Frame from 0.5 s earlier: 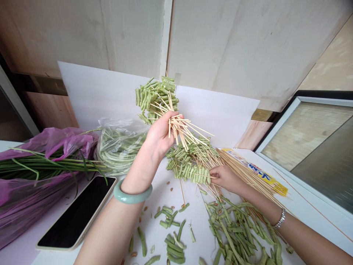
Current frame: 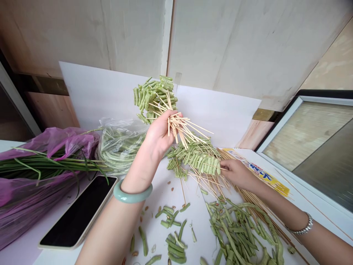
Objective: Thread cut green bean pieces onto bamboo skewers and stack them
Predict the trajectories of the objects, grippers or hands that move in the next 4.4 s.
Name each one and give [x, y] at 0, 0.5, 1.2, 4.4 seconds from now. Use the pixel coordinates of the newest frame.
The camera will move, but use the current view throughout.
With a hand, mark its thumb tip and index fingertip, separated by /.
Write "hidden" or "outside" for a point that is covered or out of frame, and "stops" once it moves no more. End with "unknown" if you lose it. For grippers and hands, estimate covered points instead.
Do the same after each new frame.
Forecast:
large bundle of green bean skewers: [161, 107] [158, 104] [153, 101] hidden
small bunch of green bean skewers: [207, 164] [190, 164] [193, 168] [182, 177]
left hand: [177, 115]/[178, 112] [174, 110]/[174, 107] [171, 108]/[170, 107] unknown
right hand: [211, 169]/[217, 173] [193, 171]/[195, 172] [195, 172]/[199, 172] [195, 183]/[198, 188]

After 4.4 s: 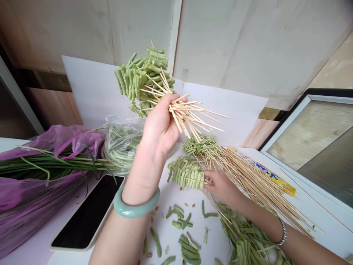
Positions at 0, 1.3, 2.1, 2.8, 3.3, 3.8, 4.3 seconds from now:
small bunch of green bean skewers: [191, 177] [195, 176] [201, 173] [196, 178] [209, 163] [192, 179] [190, 176]
right hand: [204, 182]/[208, 187] [210, 188]/[207, 191] [214, 182]/[214, 190] [207, 186]/[212, 187] [215, 172]/[213, 180] [205, 192]/[201, 191] [196, 188]/[200, 190]

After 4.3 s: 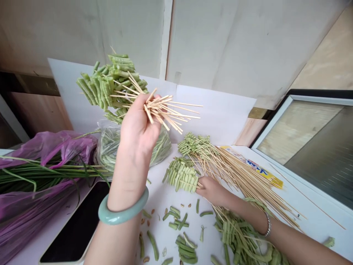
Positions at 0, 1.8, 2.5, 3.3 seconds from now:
small bunch of green bean skewers: [185, 177] [246, 223] [250, 178] [240, 155]
right hand: [192, 189]/[196, 190] [293, 252]/[306, 249] [271, 205]/[287, 212] [236, 172]/[241, 177]

